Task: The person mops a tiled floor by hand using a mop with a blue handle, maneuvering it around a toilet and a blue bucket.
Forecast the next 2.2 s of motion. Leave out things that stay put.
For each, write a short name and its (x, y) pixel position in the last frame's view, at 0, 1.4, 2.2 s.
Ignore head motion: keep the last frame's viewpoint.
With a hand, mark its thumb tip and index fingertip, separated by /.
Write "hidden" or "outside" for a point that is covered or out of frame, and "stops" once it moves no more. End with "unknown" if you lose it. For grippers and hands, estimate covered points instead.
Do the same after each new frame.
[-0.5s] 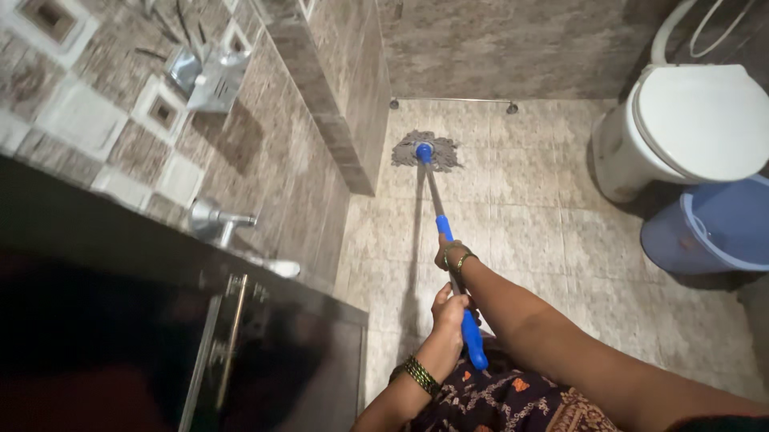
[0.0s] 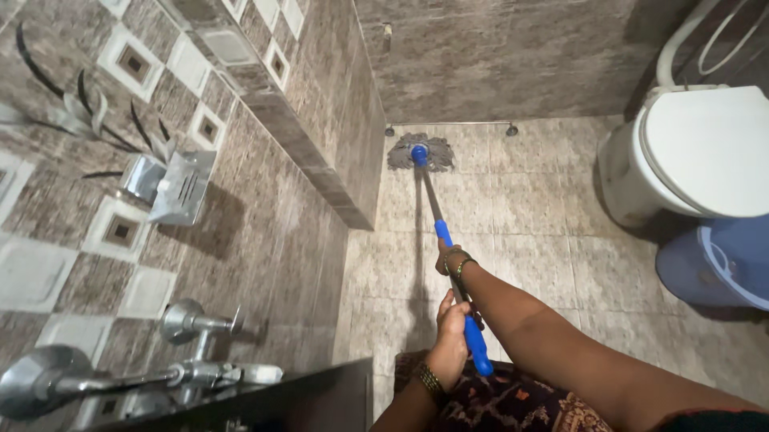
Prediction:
mop with blue handle: (442, 233) (448, 330) (464, 263)
left hand: (469, 309)/(451, 289) outside/(465, 397) (498, 357)/(476, 327)
right hand: (452, 273)/(444, 256) (448, 368)/(450, 328) (466, 302)/(466, 265)

